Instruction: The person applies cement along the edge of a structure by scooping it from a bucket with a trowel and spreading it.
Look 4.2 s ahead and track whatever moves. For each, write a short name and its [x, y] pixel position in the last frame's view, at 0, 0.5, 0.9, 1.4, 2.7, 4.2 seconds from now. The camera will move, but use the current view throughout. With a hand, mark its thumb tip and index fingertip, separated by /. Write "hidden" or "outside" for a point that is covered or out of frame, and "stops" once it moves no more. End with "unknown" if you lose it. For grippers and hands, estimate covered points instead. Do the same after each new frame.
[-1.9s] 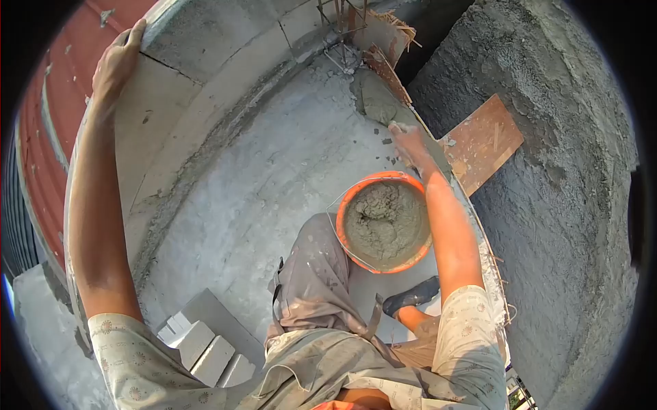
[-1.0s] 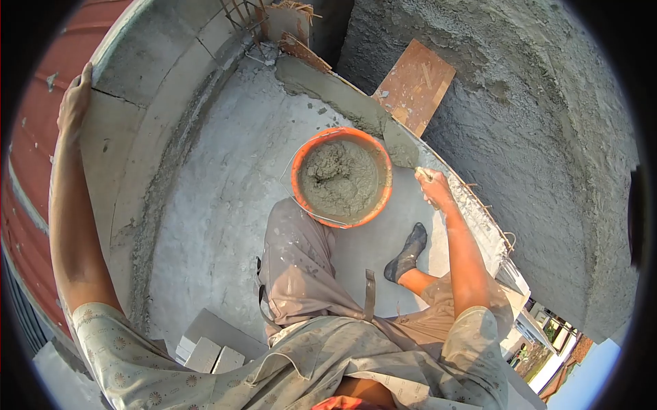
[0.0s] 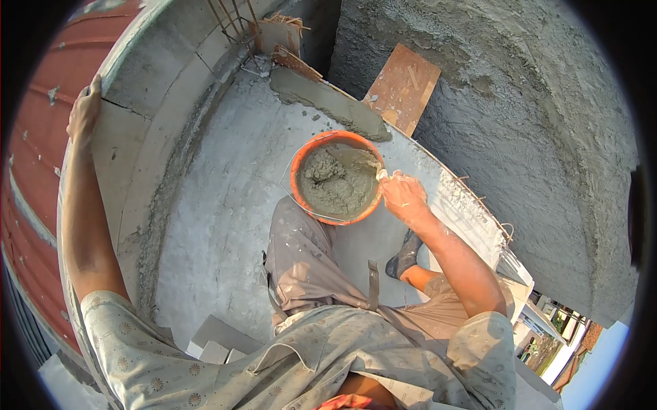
pointed trowel with wooden handle: [368, 166] [367, 194] [425, 157] [431, 159] [409, 130] [374, 132]
right hand: [387, 189]/[389, 184] [390, 210]/[385, 204] [437, 176]/[440, 165] [432, 173]/[431, 176] [406, 154]/[412, 150] [385, 146]/[387, 146]

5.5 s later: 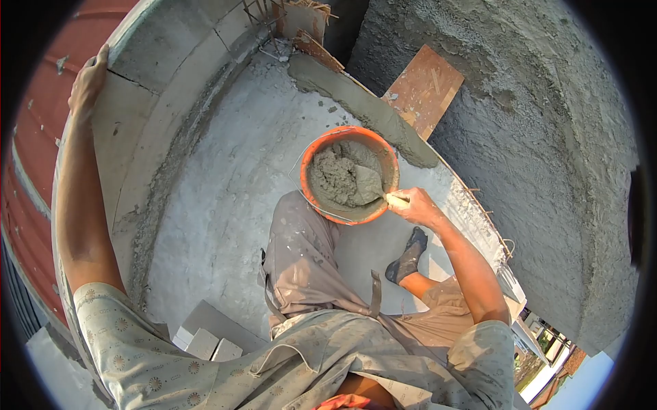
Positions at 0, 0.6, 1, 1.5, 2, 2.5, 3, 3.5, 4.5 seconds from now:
pointed trowel with wooden handle: [375, 189] [452, 189] [471, 178] [417, 163] [426, 170] [443, 156] [385, 124] [414, 158] [405, 156]
right hand: [391, 206]/[392, 198] [466, 214]/[468, 204] [472, 203]/[474, 198] [414, 183]/[414, 186] [421, 190]/[421, 192] [446, 185]/[447, 178] [400, 146]/[401, 131] [413, 181]/[418, 167] [438, 188]/[438, 177]

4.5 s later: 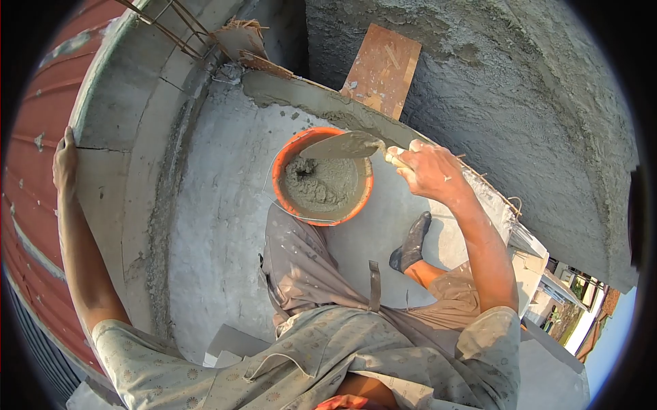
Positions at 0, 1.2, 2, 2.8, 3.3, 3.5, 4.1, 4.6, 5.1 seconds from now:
pointed trowel with wooden handle: [361, 146] [366, 192] [417, 143] [567, 153] [568, 154] [570, 155] [536, 138] [544, 140] [427, 169]
right hand: [404, 168]/[402, 156] [397, 214]/[390, 208] [441, 191]/[445, 165] [564, 181]/[557, 175] [564, 181]/[557, 175] [566, 180]/[559, 175] [533, 176]/[533, 168] [541, 172]/[539, 167] [458, 202]/[456, 186]

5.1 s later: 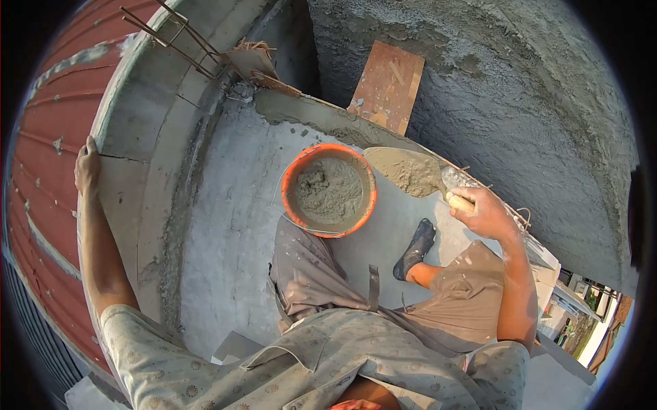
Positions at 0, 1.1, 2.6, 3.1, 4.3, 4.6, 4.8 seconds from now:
pointed trowel with wooden handle: [424, 180] [350, 199] [468, 175] [461, 176] [350, 194] [360, 200] [397, 199]
right hand: [454, 211]/[453, 196] [365, 216]/[369, 216] [477, 205]/[479, 197] [463, 206]/[465, 187] [365, 207]/[367, 207] [385, 214]/[386, 216] [429, 218]/[427, 217]

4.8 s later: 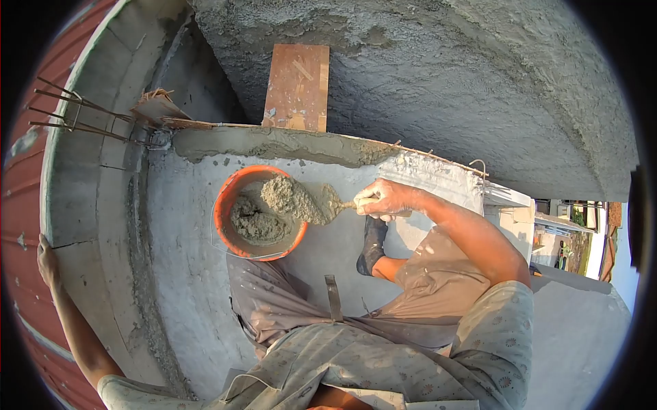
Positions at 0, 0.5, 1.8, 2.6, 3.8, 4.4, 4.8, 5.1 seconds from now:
pointed trowel with wooden handle: [322, 204] [429, 157] [307, 211] [458, 163] [345, 204] [367, 182] [393, 190] [389, 190]
right hand: [361, 213]/[361, 212] [446, 184]/[448, 172] [339, 224]/[339, 216] [472, 196]/[477, 184] [373, 249]/[373, 219] [382, 226]/[381, 203] [403, 232]/[405, 211] [403, 230]/[404, 211]

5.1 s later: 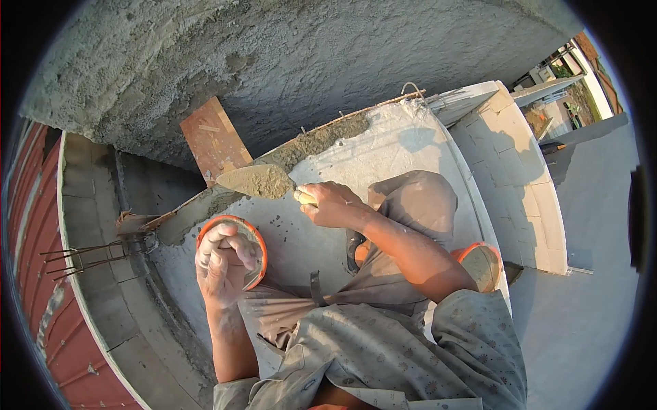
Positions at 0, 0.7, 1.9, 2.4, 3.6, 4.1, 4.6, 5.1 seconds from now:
pointed trowel with wooden handle: [273, 184] [278, 213] [276, 232] [373, 109] [268, 211] [284, 228] [352, 125] [340, 138]
orange cement bucket: [236, 252] [243, 237] [247, 234] [248, 231] [252, 229] [249, 227] [248, 226] [244, 225]
left hand: [213, 254]/[236, 226] [205, 245]/[209, 248] [212, 239]/[210, 241] [211, 235]/[211, 240] [217, 228]/[216, 233] [213, 227]/[212, 232] [211, 223]/[211, 228] [205, 224]/[205, 230]
right hand: [306, 207]/[304, 190] [311, 222]/[307, 211] [305, 235]/[309, 230] [398, 113]/[395, 108] [295, 213]/[296, 209] [309, 226]/[316, 224] [370, 135]/[366, 124] [358, 158]/[357, 151]

